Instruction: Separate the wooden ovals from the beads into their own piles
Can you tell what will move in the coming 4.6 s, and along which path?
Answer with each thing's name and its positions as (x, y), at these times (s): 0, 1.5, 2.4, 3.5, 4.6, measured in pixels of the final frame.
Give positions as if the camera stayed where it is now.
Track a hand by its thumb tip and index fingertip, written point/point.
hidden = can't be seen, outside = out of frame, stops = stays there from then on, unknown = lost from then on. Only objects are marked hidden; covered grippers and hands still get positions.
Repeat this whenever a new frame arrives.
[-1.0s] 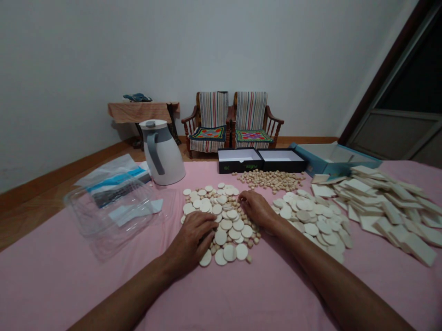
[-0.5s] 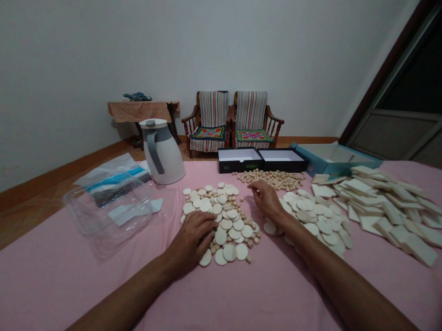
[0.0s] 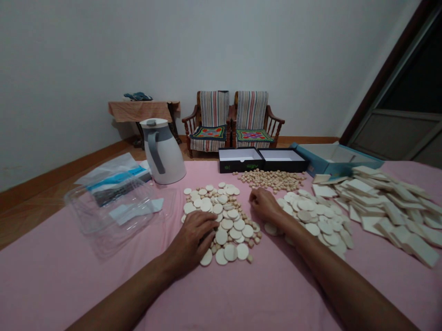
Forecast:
right hand: (256, 200)/(251, 200) (239, 206)/(228, 200) (242, 206)/(237, 202) (243, 207)/(238, 206) (238, 209)/(233, 207)

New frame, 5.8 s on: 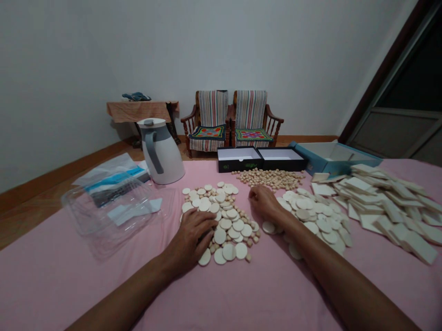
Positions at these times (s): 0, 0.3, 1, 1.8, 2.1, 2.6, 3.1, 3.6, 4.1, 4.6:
right hand: (254, 196)/(250, 198) (255, 195)/(249, 195) (245, 208)/(239, 209) (244, 214)/(238, 212) (246, 210)/(242, 207) (252, 209)/(247, 208) (249, 217)/(244, 217) (255, 202)/(248, 201) (252, 213)/(246, 213) (248, 220)/(243, 219)

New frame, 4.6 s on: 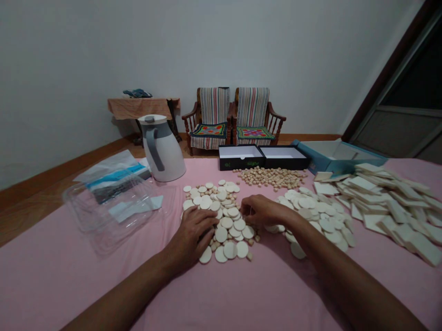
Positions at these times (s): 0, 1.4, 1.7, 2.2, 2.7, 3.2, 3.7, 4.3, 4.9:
right hand: (249, 218)/(244, 217) (248, 181)/(244, 179) (259, 209)/(254, 211) (259, 215)/(253, 214) (266, 220)/(259, 222) (270, 198)/(262, 195) (249, 211)/(246, 217) (262, 208)/(254, 209) (262, 225)/(260, 224)

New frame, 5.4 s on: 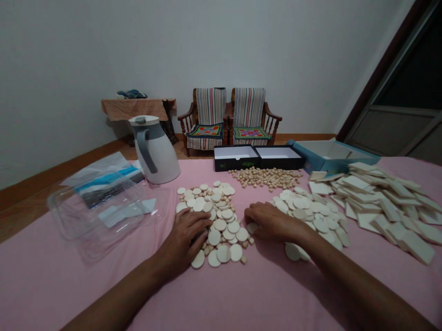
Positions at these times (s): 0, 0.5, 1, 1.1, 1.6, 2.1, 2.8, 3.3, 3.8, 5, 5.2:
pale wooden oval: (242, 234) (242, 234) (242, 234) (241, 235) (277, 206) hidden hidden hidden hidden hidden hidden
right hand: (256, 230)/(250, 227) (285, 207)/(275, 203) (257, 231)/(251, 224) (246, 242)/(242, 230) (279, 212)/(273, 203) (236, 236)/(233, 228) (254, 240)/(250, 239) (257, 232)/(252, 233) (255, 221)/(250, 222) (242, 223)/(239, 224) (248, 213)/(245, 214)

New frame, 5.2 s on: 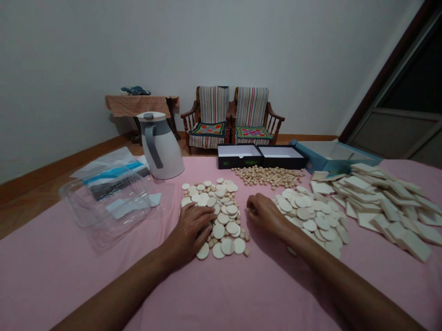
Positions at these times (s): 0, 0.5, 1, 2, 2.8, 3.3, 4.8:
left hand: (209, 226)/(219, 219) (210, 227)/(220, 219) (209, 226)/(219, 219) (219, 188)/(222, 186) (228, 174)/(230, 174) (229, 175)/(232, 172) (241, 191)/(244, 185)
right hand: (251, 208)/(248, 209) (241, 221)/(239, 217) (248, 217)/(245, 219) (260, 219)/(253, 215) (258, 219)/(252, 220) (258, 220)/(252, 222) (293, 195)/(286, 193)

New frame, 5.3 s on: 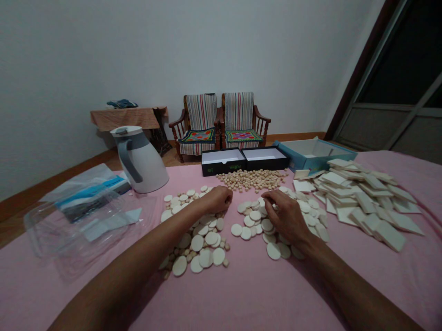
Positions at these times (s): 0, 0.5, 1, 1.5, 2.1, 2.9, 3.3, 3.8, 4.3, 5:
pale wooden oval: hidden (213, 188) (221, 188) (234, 205) (234, 205) (234, 205) hidden hidden hidden hidden
pale wooden oval: hidden hidden hidden hidden hidden hidden (221, 190) (235, 209) stops
small pale wooden oval: hidden hidden hidden hidden hidden hidden hidden hidden (216, 199) (220, 183)
left hand: (227, 204)/(230, 205) (214, 191)/(217, 187) (220, 190)/(221, 190) (205, 192)/(210, 189) (212, 194)/(214, 189) (231, 203)/(237, 204) (220, 194)/(225, 192) (225, 196)/(227, 192) (213, 201)/(218, 200) (210, 191)/(214, 191)

